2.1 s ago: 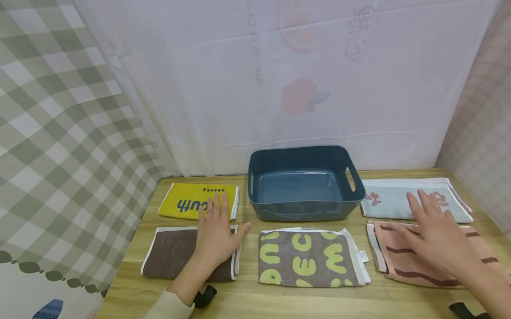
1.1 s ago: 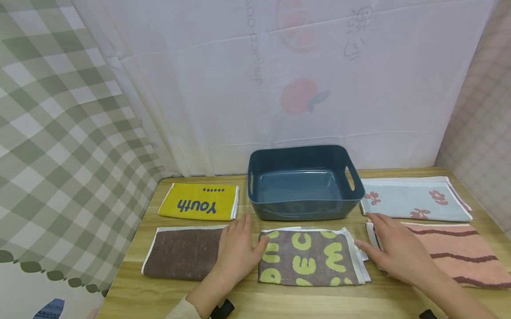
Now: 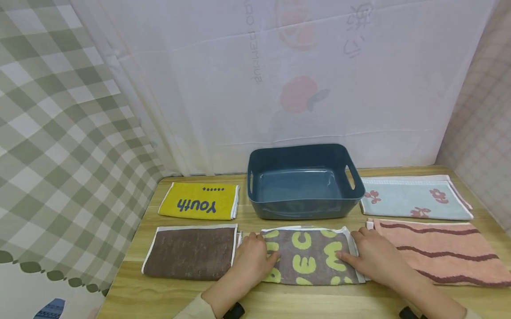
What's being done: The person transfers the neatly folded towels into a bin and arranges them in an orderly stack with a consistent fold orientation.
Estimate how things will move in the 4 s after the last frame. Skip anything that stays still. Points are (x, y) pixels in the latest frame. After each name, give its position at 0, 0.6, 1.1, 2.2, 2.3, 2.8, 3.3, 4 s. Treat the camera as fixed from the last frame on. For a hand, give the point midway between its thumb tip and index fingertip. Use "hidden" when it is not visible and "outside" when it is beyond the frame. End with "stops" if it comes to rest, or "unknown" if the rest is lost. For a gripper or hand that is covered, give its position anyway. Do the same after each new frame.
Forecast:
grey-brown towel with yellow-green letters: (311, 257) (311, 257) (312, 255) (313, 253) (313, 252) (319, 246) (320, 224) (313, 180)
left hand: (275, 251) (277, 252) (275, 251) (272, 244) (272, 245) (271, 240) (268, 220) (269, 173)
right hand: (352, 249) (349, 250) (350, 245) (359, 245) (361, 245) (371, 239) (375, 215) (361, 169)

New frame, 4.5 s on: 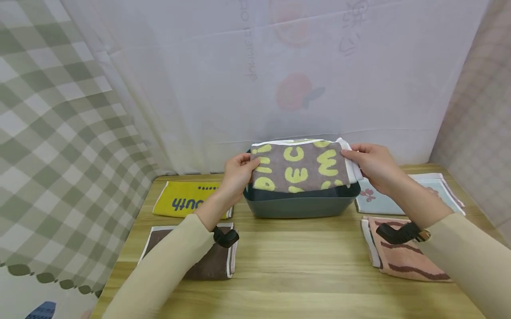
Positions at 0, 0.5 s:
right hand: (347, 151) (338, 156)

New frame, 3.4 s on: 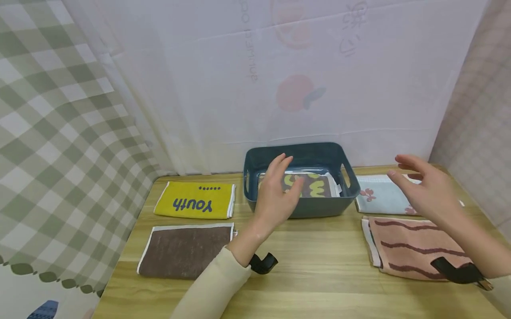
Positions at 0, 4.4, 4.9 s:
pink towel with wavy stripes: (423, 249) (439, 241) (438, 222)
left hand: (304, 168) (393, 232) (380, 213)

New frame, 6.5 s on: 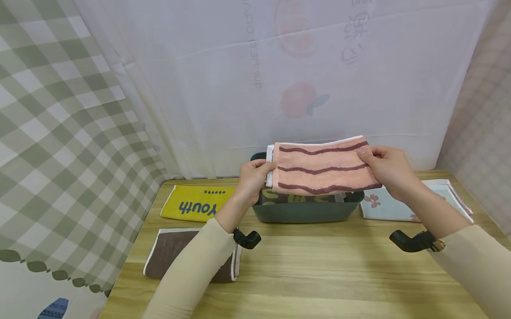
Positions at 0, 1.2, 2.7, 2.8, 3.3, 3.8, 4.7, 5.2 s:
pink towel with wavy stripes: (321, 167) (302, 183) (301, 187) stops
plain brown towel with white trim: (177, 248) (177, 248) (177, 248) (177, 248) (177, 248) (177, 248) (177, 248) (197, 244)
left hand: (282, 163) (274, 176) (257, 173) (255, 176) (227, 195) (190, 212) (163, 246) (167, 252)
right hand: (366, 151) (336, 172) (342, 156) (341, 157) (327, 168) (288, 197) (240, 247) (238, 246)

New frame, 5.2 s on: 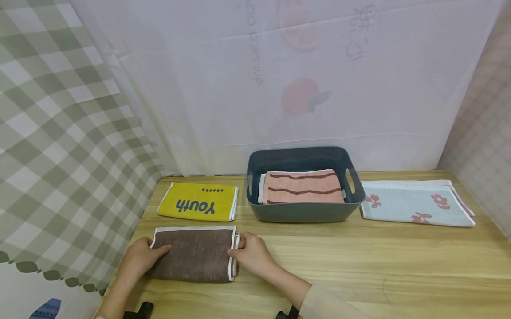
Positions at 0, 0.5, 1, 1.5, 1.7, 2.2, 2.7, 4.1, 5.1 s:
plain brown towel with white trim: (193, 254) (192, 256) (190, 255) (191, 251) (191, 247) (189, 237) (197, 217) (260, 169) (292, 165)
left hand: (164, 251) (167, 250) (167, 244) (166, 240) (165, 237) (162, 223) (170, 202) (227, 158) (262, 154)
right hand: (237, 246) (224, 256) (220, 256) (228, 254) (232, 248) (236, 240) (249, 218) (312, 165) (340, 162)

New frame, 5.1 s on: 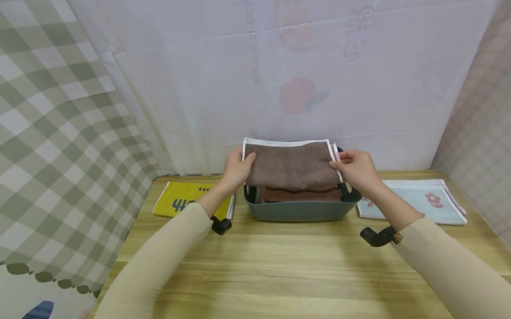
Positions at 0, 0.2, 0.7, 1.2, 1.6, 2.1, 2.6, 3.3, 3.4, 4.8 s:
plain brown towel with white trim: (291, 164) (294, 168) (296, 178) (297, 182) (298, 183) (297, 186) (302, 185) stops
left hand: (260, 153) (264, 158) (268, 165) (271, 174) (271, 176) (268, 173) (279, 158) (304, 165) (308, 167) (403, 244)
right hand: (337, 161) (338, 165) (336, 174) (338, 179) (338, 181) (341, 169) (349, 161) (392, 165) (396, 166) (444, 210)

